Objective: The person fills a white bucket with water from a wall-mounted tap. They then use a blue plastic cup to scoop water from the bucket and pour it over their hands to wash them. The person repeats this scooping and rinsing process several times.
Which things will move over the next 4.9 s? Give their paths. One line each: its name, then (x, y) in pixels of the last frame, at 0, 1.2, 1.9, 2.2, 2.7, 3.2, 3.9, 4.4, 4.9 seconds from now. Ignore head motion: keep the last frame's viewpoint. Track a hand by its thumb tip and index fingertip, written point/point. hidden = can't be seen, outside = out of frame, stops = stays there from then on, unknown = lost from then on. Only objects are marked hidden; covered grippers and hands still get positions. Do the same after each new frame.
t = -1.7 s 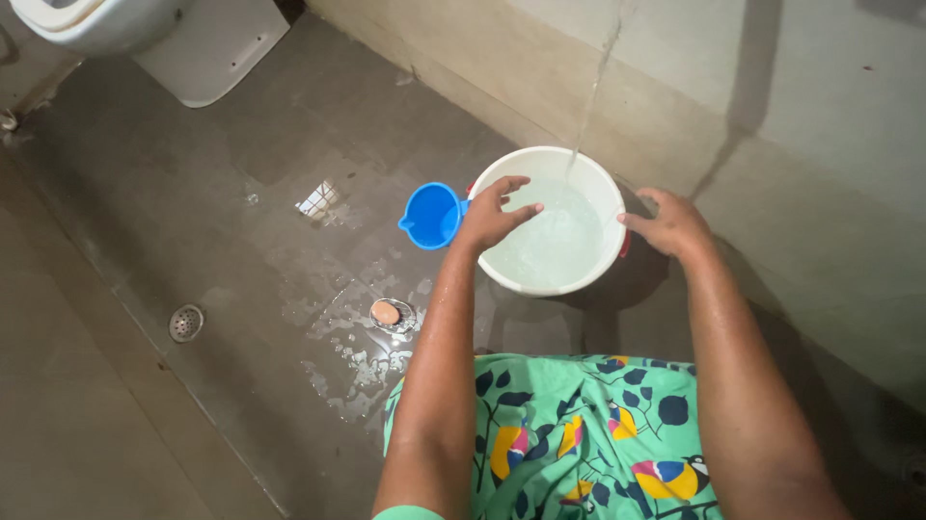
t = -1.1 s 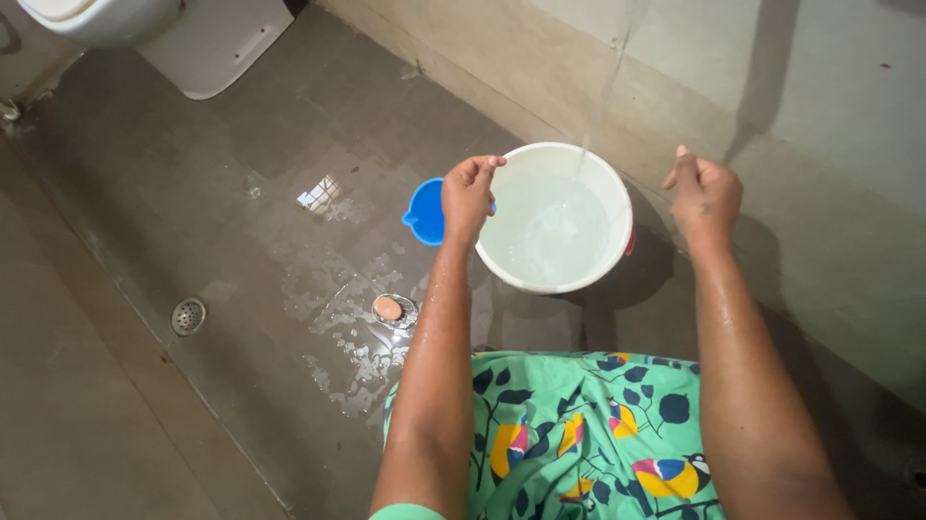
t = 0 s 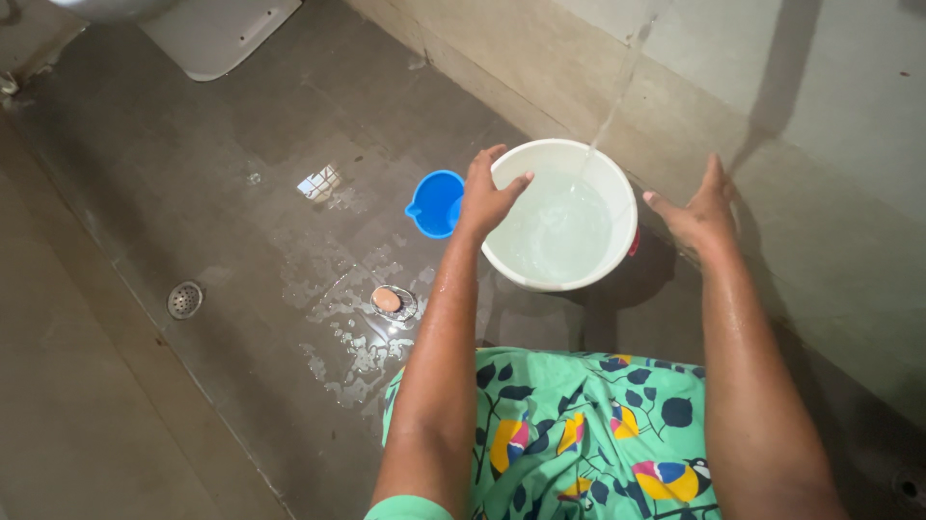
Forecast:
left hand: (530, 177)/(502, 148) (534, 220)/(512, 197) (535, 229)/(514, 206) (533, 229)/(514, 208) (524, 219)/(498, 183) (528, 217)/(505, 190) (521, 153)/(519, 147) (530, 194)/(504, 181) (518, 184)/(511, 172)
right hand: (646, 199)/(721, 152) (620, 232)/(622, 212) (627, 209)/(655, 184) (625, 202)/(664, 175) (627, 207)/(677, 177) (626, 210)/(669, 181) (663, 178)/(699, 176) (626, 203)/(652, 181) (656, 178)/(665, 161)

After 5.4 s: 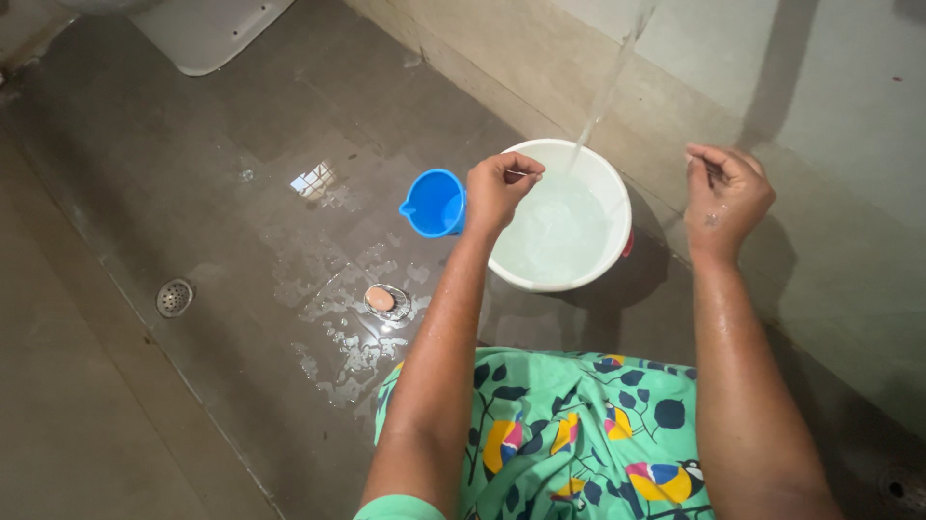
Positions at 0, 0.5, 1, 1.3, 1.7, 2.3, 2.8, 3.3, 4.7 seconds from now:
left hand: (536, 178)/(536, 171) (516, 207)/(462, 124) (516, 210)/(462, 129) (521, 212)/(478, 141) (533, 214)/(531, 185) (546, 161)/(544, 100) (483, 158)/(429, 98) (495, 160)/(491, 141) (514, 205)/(503, 165)
right hand: (696, 162)/(695, 152) (646, 202)/(747, 142) (637, 204)/(728, 142) (636, 207)/(706, 149) (640, 191)/(638, 176) (582, 180)/(641, 129) (726, 156)/(821, 124) (641, 157)/(658, 133) (622, 203)/(645, 168)

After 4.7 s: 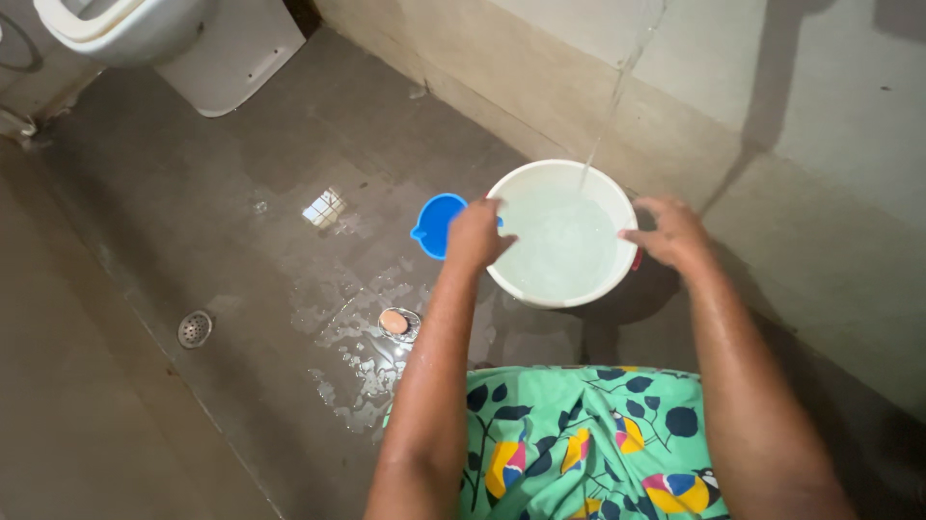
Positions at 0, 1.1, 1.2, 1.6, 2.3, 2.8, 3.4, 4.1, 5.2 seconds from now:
left hand: (515, 240)/(502, 201) (493, 227)/(450, 165) (511, 206)/(454, 170) (469, 179)/(460, 177) (498, 190)/(482, 177) (529, 239)/(529, 183) (550, 269)/(563, 197) (596, 268)/(597, 257) (540, 228)/(538, 209)
right hand: (624, 232)/(644, 195) (658, 191)/(740, 141) (675, 174)/(729, 149) (744, 179)/(732, 179) (691, 185)/(701, 181) (601, 259)/(585, 217) (559, 287)/(558, 198) (588, 266)/(584, 261) (654, 226)/(668, 208)

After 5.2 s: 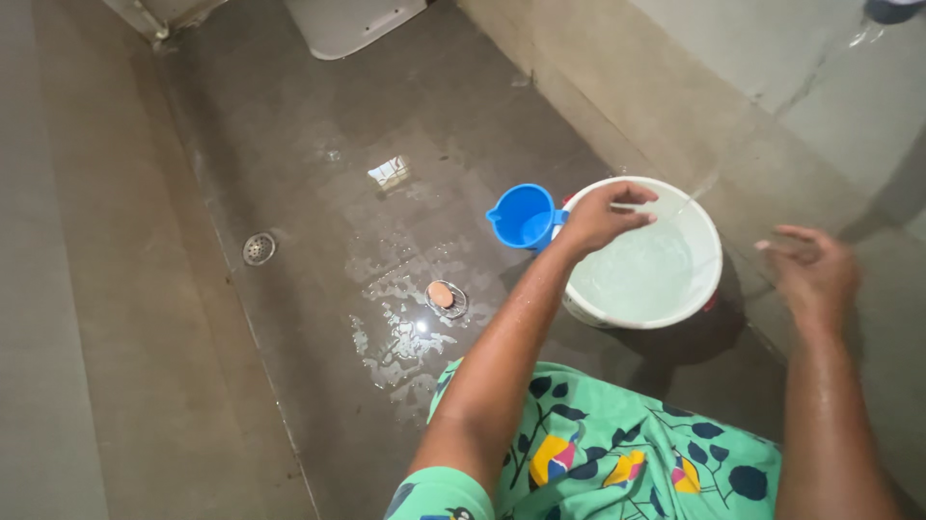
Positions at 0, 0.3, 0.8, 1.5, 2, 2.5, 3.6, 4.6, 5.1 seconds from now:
left hand: (651, 220)/(652, 202) (654, 202)/(647, 194) (633, 254)/(604, 185) (633, 262)/(618, 213) (628, 266)/(614, 218) (628, 267)/(614, 218) (631, 257)/(614, 200) (710, 440)/(726, 431) outside
right hand: (762, 253)/(783, 239) (836, 246)/(852, 242) (731, 271)/(812, 240) (713, 275)/(752, 245) (711, 277)/(745, 247) (709, 275)/(731, 252) (707, 273)/(739, 247) (710, 272)/(742, 244) (716, 275)/(748, 250)

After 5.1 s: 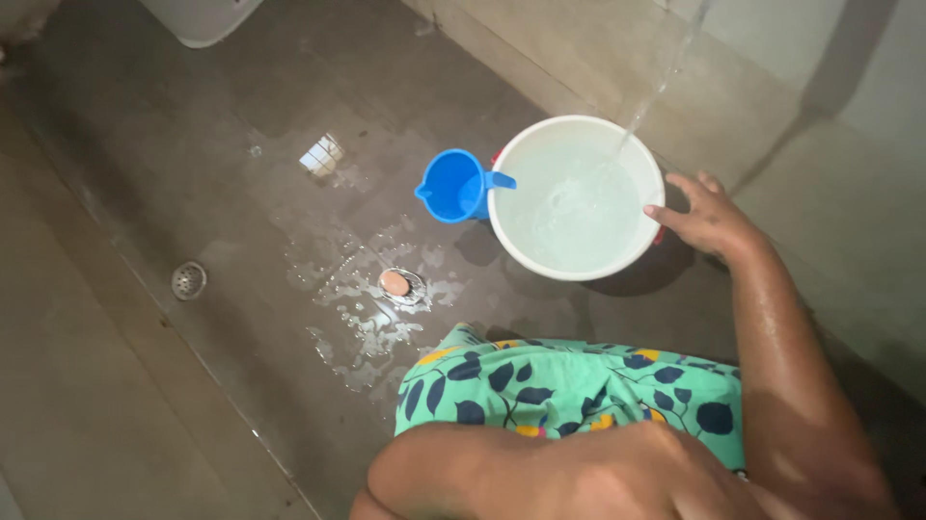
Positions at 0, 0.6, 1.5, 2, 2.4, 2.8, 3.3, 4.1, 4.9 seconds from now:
left hand: outside (560, 246)/(542, 193) (557, 238)/(538, 188) (537, 162)/(546, 158) (540, 146)/(548, 141) (543, 227)/(515, 137) (534, 226)/(521, 170) (535, 227)/(510, 151) (544, 175)/(549, 167)
right hand: (646, 212)/(672, 177) (644, 204)/(660, 172) (661, 195)/(700, 150) (684, 179)/(686, 165) (745, 146)/(742, 132) (666, 197)/(748, 138) (661, 205)/(698, 159) (654, 215)/(719, 150) (688, 178)/(687, 167)

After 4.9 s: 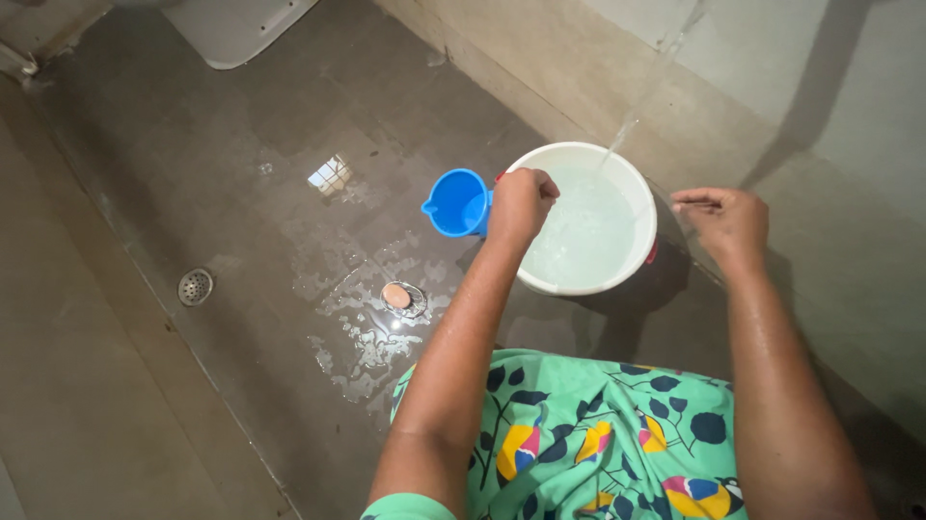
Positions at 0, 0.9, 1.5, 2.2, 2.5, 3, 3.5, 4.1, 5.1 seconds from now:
left hand: (547, 198)/(552, 191) (561, 188)/(562, 180) (550, 232)/(530, 182) (556, 242)/(528, 156) (549, 243)/(521, 159) (549, 250)/(526, 170) (554, 197)/(556, 174) (550, 231)/(516, 159) (579, 239)/(537, 135)
right hand: (683, 206)/(682, 196) (725, 177)/(719, 171) (668, 219)/(711, 177) (662, 219)/(753, 164) (661, 222)/(736, 173) (662, 222)/(726, 173) (683, 192)/(683, 184) (661, 226)/(710, 187) (637, 198)/(724, 145)

